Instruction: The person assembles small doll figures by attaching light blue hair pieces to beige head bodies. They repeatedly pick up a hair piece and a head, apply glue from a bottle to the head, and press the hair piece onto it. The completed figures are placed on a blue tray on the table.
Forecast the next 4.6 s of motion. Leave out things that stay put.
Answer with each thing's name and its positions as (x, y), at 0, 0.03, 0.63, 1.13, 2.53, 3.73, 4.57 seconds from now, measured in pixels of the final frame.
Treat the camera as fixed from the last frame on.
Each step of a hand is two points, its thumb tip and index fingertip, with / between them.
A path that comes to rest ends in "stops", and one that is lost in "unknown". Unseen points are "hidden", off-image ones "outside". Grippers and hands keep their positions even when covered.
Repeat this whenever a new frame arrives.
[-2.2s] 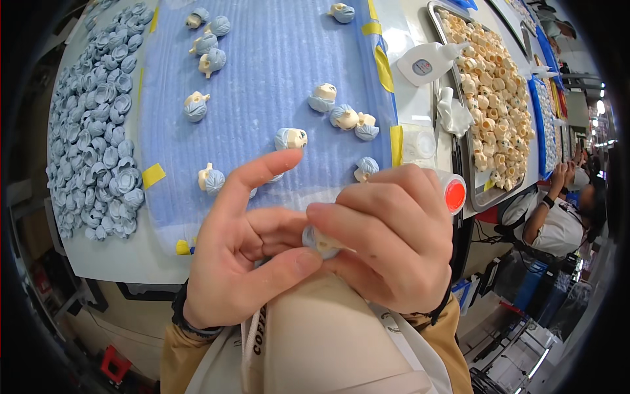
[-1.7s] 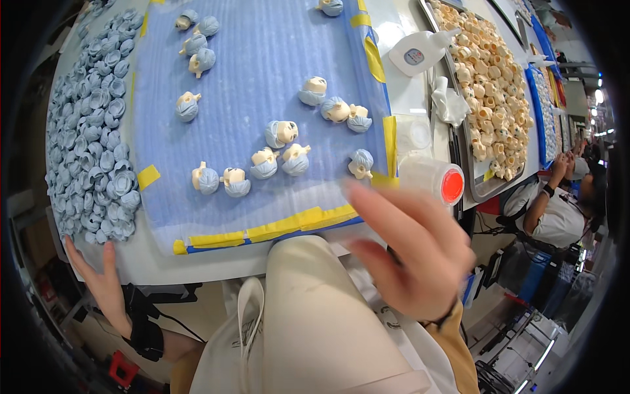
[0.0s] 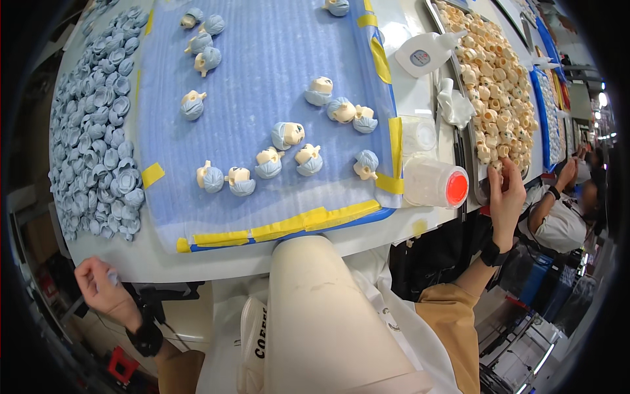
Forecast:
bunch of light blue hair pieces: (112, 279) (107, 287) (203, 238) (254, 243) (265, 237) (274, 240) (262, 238)
beige doll head: hidden hidden (527, 185) (430, 285) (484, 249) (470, 204) (331, 240)
left hand: (90, 263)/(95, 265) (85, 269)/(93, 271) (164, 204)/(202, 178) (229, 207)/(278, 189) (280, 270)/(286, 200) (305, 274)/(299, 206) (312, 260)/(300, 216)
right hand: (494, 168)/(502, 158) (495, 168)/(503, 159) (523, 182)/(534, 176) (416, 314)/(434, 285) (472, 263)/(492, 225) (460, 219)/(485, 195) (327, 267)/(336, 203)

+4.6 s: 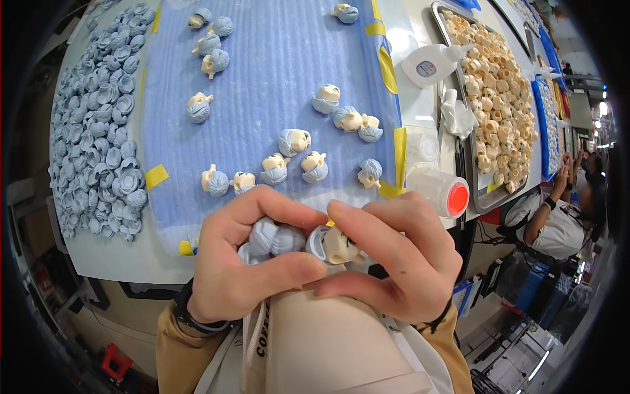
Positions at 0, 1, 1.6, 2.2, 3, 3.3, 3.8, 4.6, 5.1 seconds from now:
bunch of light blue hair pieces: (273, 242) (263, 234) (234, 220) (256, 233) (272, 235) (281, 229) (279, 224) (240, 208) (258, 239)
beige doll head: (340, 246) (326, 214) (209, 83) stops
beige doll head: hidden hidden hidden hidden (419, 296) (494, 234) (470, 210) (476, 218) (355, 244)
left hand: (321, 265)/(310, 222) (296, 225)/(316, 218) (219, 208)/(259, 196) (260, 247)/(288, 204) (284, 259)/(301, 195) (295, 257)/(311, 189) (292, 229)/(313, 181) (252, 238)/(268, 170) (311, 265)/(319, 210)
right hand: (335, 272)/(349, 212) (326, 319)/(370, 192) (489, 184)/(498, 172) (482, 179)/(492, 166) (397, 312)/(421, 292) (483, 244)/(512, 217) (461, 224)/(481, 199) (460, 229)/(488, 211) (346, 269)/(374, 226)

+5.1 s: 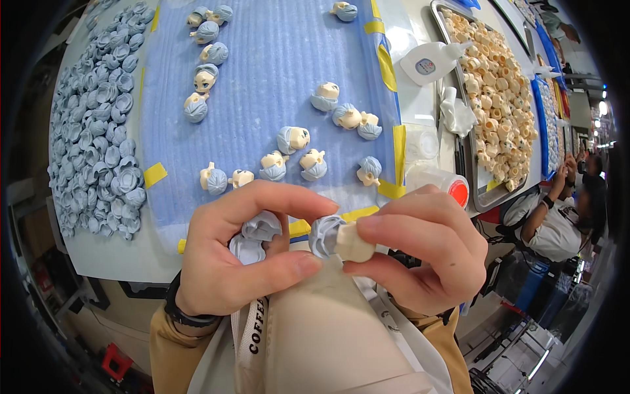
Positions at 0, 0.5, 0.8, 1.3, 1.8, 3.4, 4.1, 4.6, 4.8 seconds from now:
bunch of light blue hair pieces: (256, 236) (258, 234) (263, 240) (263, 245) (191, 215) (267, 255) (272, 229) (213, 240) (151, 298)
beige doll head: (353, 242) (340, 238) (341, 237) (331, 244) (270, 55) (300, 47) stops
beige doll head: hidden hidden hidden hidden hidden hidden (408, 305) (511, 251) (485, 212)
left hand: (309, 263)/(317, 208) (304, 245)/(318, 210) (305, 245)/(314, 232) (311, 260)/(311, 235) (199, 187)/(209, 124) (309, 242)/(332, 228) (301, 232)/(323, 227) (207, 249)/(234, 188) (129, 296)/(145, 272)
right hand: (345, 267)/(373, 224) (324, 273)/(345, 212) (317, 260)/(342, 206) (319, 263)/(338, 211) (528, 186)/(539, 168) (340, 238)/(335, 212) (372, 330)/(424, 306) (489, 262)/(516, 236) (478, 227)/(499, 201)

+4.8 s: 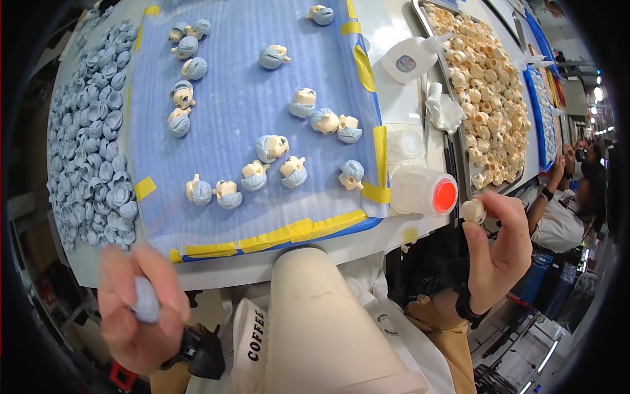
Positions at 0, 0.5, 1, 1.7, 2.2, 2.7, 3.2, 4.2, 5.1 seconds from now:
bunch of light blue hair pieces: (144, 298) (239, 283) (273, 247) (259, 263) (263, 267) (238, 216) (260, 233) (314, 259) (295, 234)
beige doll head: (472, 211) (455, 202) (414, 273) (330, 246) (335, 251) (210, 76) (217, 65) stops
beige doll head: hidden hidden hidden hidden hidden hidden hidden (344, 254) (465, 208)
left hand: (124, 297)/(138, 275) (238, 290)/(259, 256) (299, 259)/(299, 206) (303, 263)/(302, 192) (313, 270)/(315, 228) (242, 212)/(252, 133) (254, 250)/(281, 202) (302, 274)/(330, 231) (286, 253)/(292, 188)
right hand: (468, 226)/(488, 199) (450, 215)/(466, 196) (390, 289)/(437, 252) (332, 272)/(336, 224) (318, 273)/(334, 223) (519, 190)/(540, 166) (487, 181)/(492, 174) (347, 259)/(351, 248) (447, 220)/(472, 196)

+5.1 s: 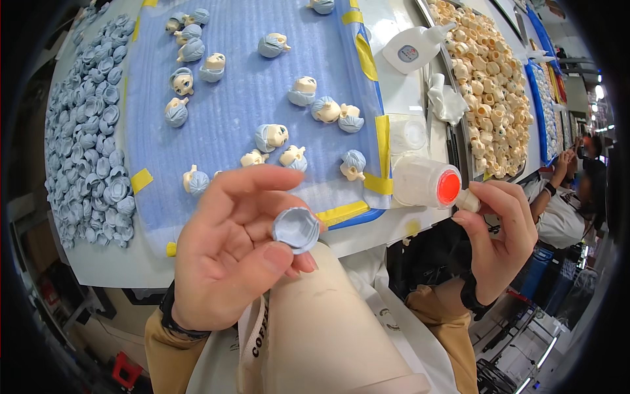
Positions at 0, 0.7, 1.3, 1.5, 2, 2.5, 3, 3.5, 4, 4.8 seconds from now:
bunch of light blue hair pieces: (295, 230) (283, 219) (332, 252) (324, 251) (320, 244) (290, 228) hidden hidden hidden hidden
beige doll head: (468, 201) (458, 195) (387, 264) (344, 257) (328, 235) (301, 228) (202, 137) (192, 154) stops
beige doll head: hidden hidden hidden hidden hidden hidden hidden hidden (519, 180) (505, 195)
bunch of light blue hair pieces: hidden hidden hidden hidden hidden hidden hidden hidden (108, 251) (109, 267)
left hand: (285, 250)/(291, 180) (282, 250)/(271, 175) (314, 277)/(324, 221) (316, 276)/(322, 214) (312, 252)/(291, 171) (311, 239)/(288, 181) (97, 239)/(60, 127) (115, 247)/(86, 242) (111, 238)/(98, 234) (110, 241)/(110, 256)
right hand: (452, 213)/(478, 188) (446, 205)/(467, 184) (368, 279)/(407, 243) (345, 273)/(354, 239) (323, 248)/(335, 206) (330, 266)/(337, 216) (488, 177)/(498, 157) (490, 174)/(499, 160) (520, 187)/(531, 171) (506, 202)/(509, 181)

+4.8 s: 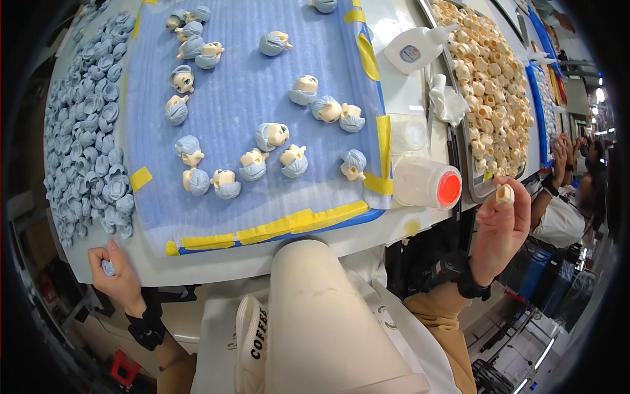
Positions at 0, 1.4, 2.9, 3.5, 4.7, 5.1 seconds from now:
beige doll head: (504, 195) (472, 202) (384, 266) (330, 253) (325, 223) (325, 178)
bunch of light blue hair pieces: (108, 267) (121, 311) (261, 247) (260, 248) (216, 249) (185, 257)
left hand: (109, 240)/(109, 255) (79, 308)/(138, 319) (290, 269)/(286, 211) (269, 230)/(284, 222) (241, 233)/(272, 210) (194, 242)/(223, 205)
right hand: (505, 202)/(508, 181) (469, 213)/(481, 187) (366, 295)/(398, 247) (334, 262)/(334, 247) (316, 246)/(336, 198) (381, 228)/(365, 194)

